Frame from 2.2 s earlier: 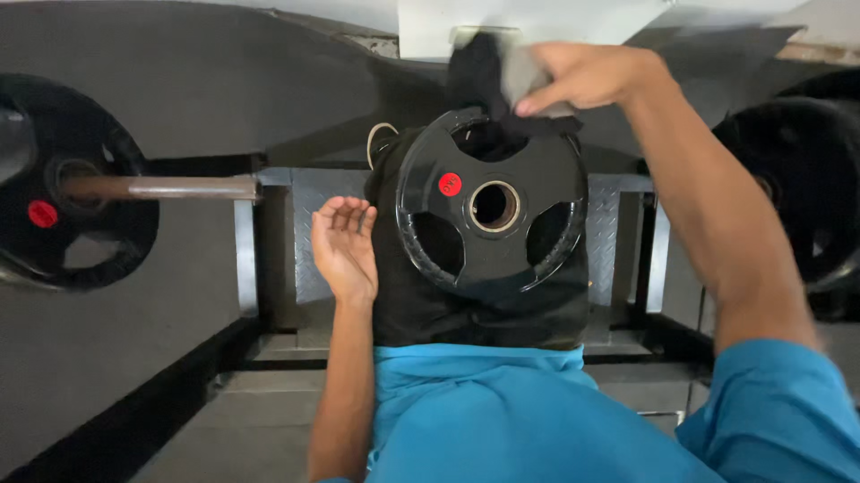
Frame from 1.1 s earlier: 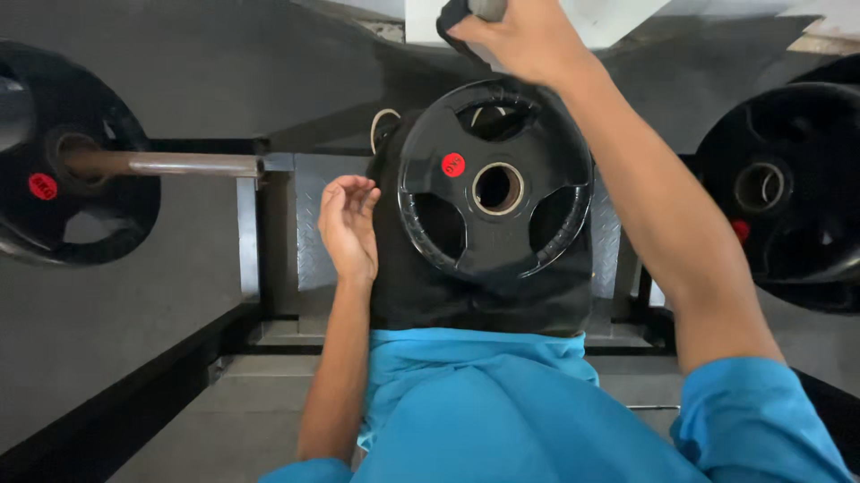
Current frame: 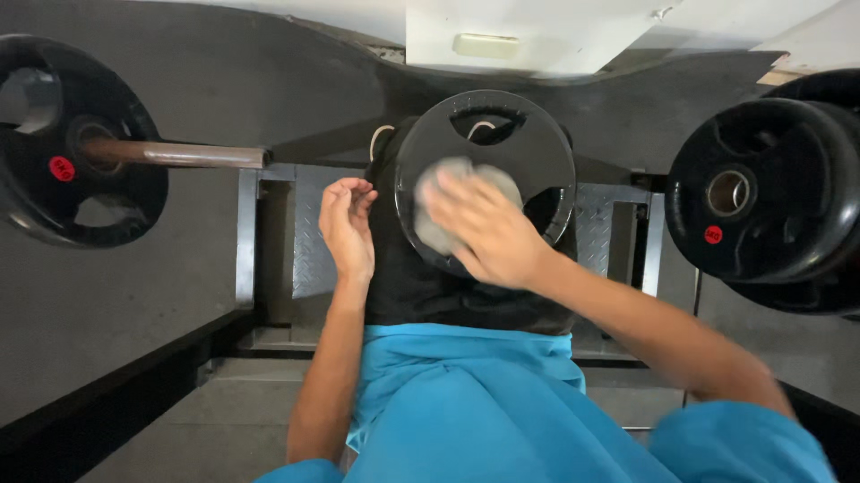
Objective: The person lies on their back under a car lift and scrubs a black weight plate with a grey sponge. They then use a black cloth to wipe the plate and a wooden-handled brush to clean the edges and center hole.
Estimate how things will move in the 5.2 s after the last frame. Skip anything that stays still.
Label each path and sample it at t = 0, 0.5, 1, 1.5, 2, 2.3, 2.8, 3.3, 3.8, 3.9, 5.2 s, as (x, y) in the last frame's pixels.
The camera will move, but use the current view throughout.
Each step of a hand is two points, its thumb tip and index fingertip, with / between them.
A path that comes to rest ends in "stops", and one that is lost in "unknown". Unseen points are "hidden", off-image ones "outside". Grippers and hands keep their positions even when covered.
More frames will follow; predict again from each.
black and grey cloth: (460, 201) (555, 90) (460, 195) (531, 163) (526, 154) (489, 255) (487, 270) (484, 275) (434, 257) (409, 242) (524, 240)
right hand: (449, 250)/(424, 217) (629, 104)/(582, 60) (473, 245)/(431, 199) (551, 184)/(531, 150) (546, 181)/(523, 150) (493, 297)/(486, 252) (494, 301)/(466, 263) (488, 315)/(469, 274) (429, 279)/(410, 262) (406, 250)/(389, 241) (534, 266)/(511, 234)

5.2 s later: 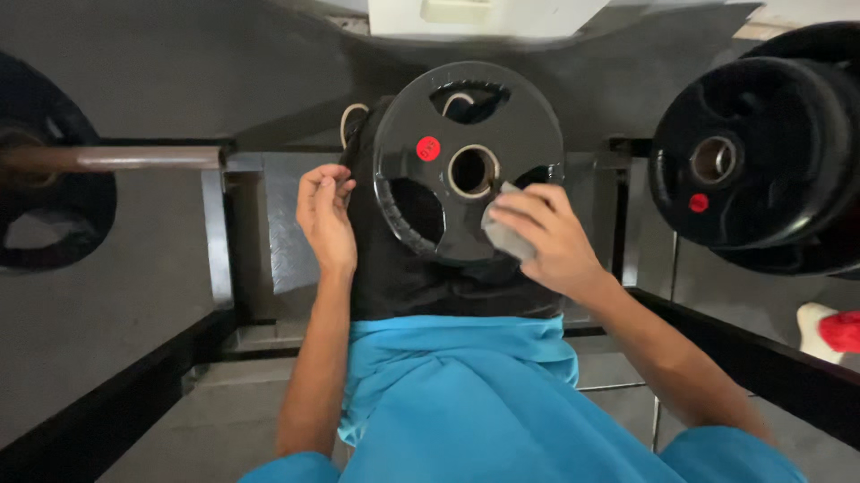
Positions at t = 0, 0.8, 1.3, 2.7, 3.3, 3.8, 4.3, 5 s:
black and grey cloth: (509, 224) (524, 168) (517, 181) (409, 77) (384, 244) (512, 249) (573, 106) (491, 158)
left hand: (328, 186)/(338, 179) (331, 185)/(339, 182) (325, 188)/(331, 188) (332, 188)/(341, 187) (304, 184)/(333, 182) stops
right hand: (521, 249)/(495, 219) (533, 186)/(511, 164) (542, 205)/(508, 176) (431, 102)/(422, 86) (391, 267)/(389, 249) (505, 310)/(507, 273) (574, 99)/(552, 91) (503, 149)/(511, 161)

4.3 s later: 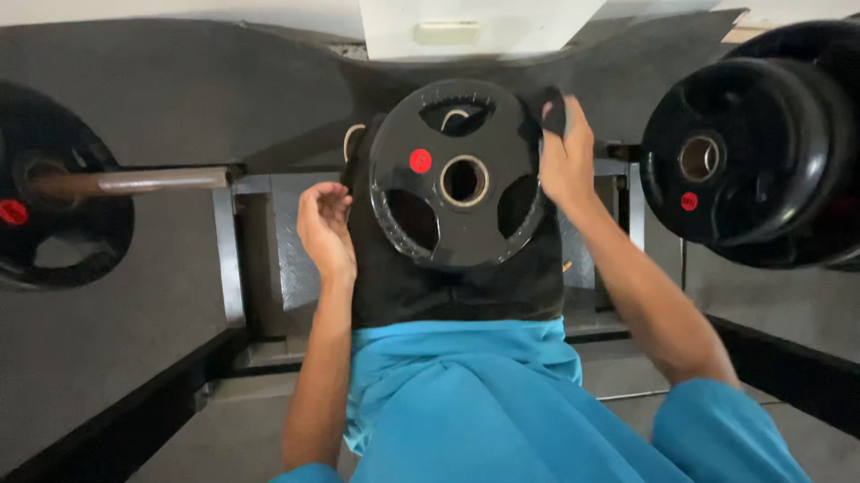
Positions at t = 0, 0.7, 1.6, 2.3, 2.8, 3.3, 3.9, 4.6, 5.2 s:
black weight plate with red sticker: (462, 177) (462, 177) (462, 177) (458, 181) (475, 167) (644, 307) (614, 311) (603, 311) hidden
black and grey cloth: (552, 118) (478, 169) (445, 273) (361, 257) (357, 248) (341, 247) (332, 250) (316, 247) (544, 284)
left hand: (309, 200)/(332, 196) (308, 201)/(332, 197) (328, 234)/(335, 225) (345, 272)/(323, 271) (321, 258)/(314, 249) (307, 261)/(299, 242) (303, 274)/(302, 239) (300, 285)/(286, 261) (530, 337)/(515, 296)
right hand: (552, 112)/(533, 106) (489, 160)/(497, 171) (429, 328)/(419, 302) (492, 282)/(503, 240) (493, 259)/(548, 220) (648, 369)/(725, 374) (588, 352)/(614, 332) (587, 350)/(597, 330) (520, 363)/(540, 245)

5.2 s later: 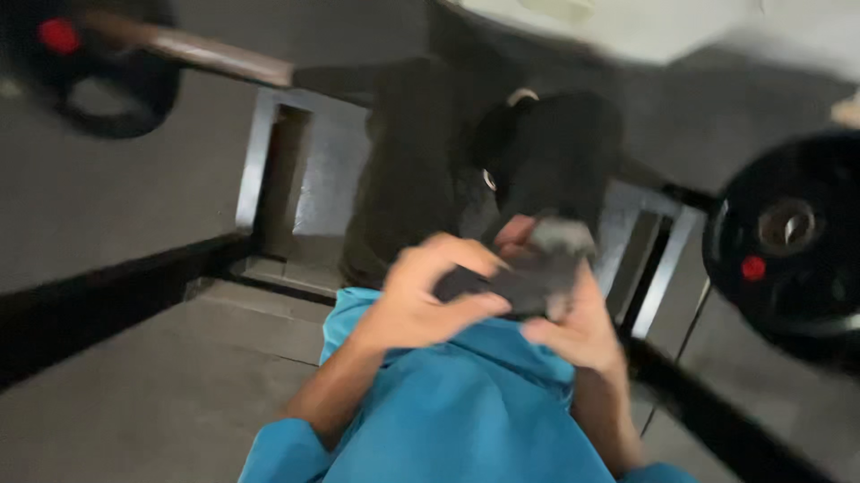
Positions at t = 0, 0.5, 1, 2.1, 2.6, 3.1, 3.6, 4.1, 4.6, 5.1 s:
black weight plate with red sticker: (87, 47) (181, 27) (220, 65) (464, 188) (454, 169) (453, 166) (457, 175) stops
black and grey cloth: (527, 268) (579, 250) (609, 240) (539, 152) (527, 136) (606, 113) (555, 113) (448, 131) (457, 110) (498, 91)
left hand: (505, 318)/(492, 278) (216, 108)/(169, 93) (251, 149)/(235, 164) (413, 186)/(396, 189) (432, 106)/(410, 126) (381, 121)/(383, 111) (350, 150)/(350, 147) (353, 154)/(350, 153) stops

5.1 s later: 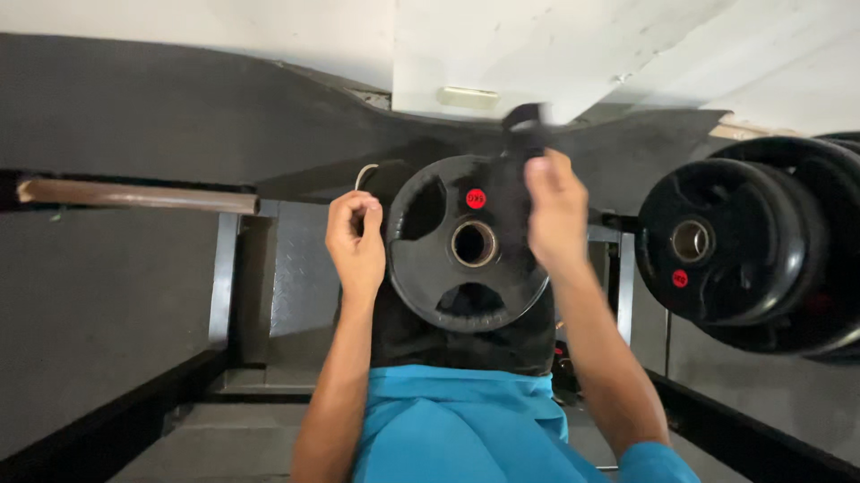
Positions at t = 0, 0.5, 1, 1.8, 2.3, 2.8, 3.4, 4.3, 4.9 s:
black and grey cloth: (517, 174) (467, 240) (478, 229) (451, 193) (431, 177) (435, 266) (460, 311) (333, 275) (341, 256)
left hand: (374, 211)/(376, 211) (368, 212)/(368, 214) (373, 213)/(373, 212) (352, 207)/(366, 208) (314, 217)/(343, 214) (306, 219)/(334, 211) (309, 216)/(337, 211) (342, 289)/(315, 284) (315, 277)/(315, 257)
right hand: (537, 174)/(536, 159) (491, 252)/(514, 207) (446, 255)/(443, 227) (412, 209)/(411, 191) (407, 184)/(410, 175) (419, 286)/(414, 268) (449, 328)/(437, 314) (629, 328)/(630, 321) (558, 331)/(571, 329)

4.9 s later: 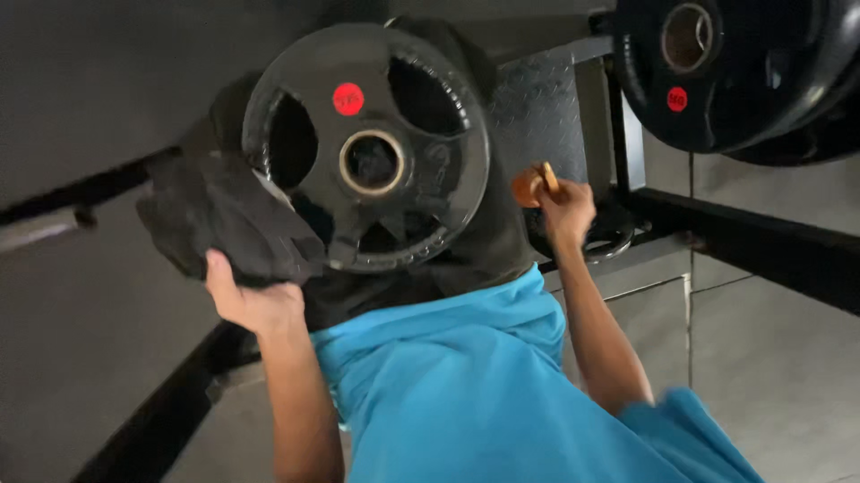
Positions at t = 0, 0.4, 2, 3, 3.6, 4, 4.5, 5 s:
black and grey cloth: (228, 219) (238, 204) (229, 186) (235, 208) (238, 209) (251, 209) (156, 222) (350, 111)
orange spray bottle: (535, 186) (610, 230) (655, 223) (571, 275) (582, 269) (548, 238) (563, 249) (550, 201)
left hand: (202, 260)/(200, 231) (224, 248)/(212, 220) (221, 237)/(218, 215) (218, 242)/(202, 222) (223, 243)/(206, 224) (227, 243)/(208, 228) (217, 238)/(208, 245) (389, 191)/(387, 106)
right hand: (539, 196)/(553, 188) (620, 271)/(675, 174) (732, 242)/(735, 223) (550, 284)/(541, 271) (568, 277)/(552, 267) (531, 243)/(518, 245) (543, 246)/(534, 216) (538, 193)/(564, 175)

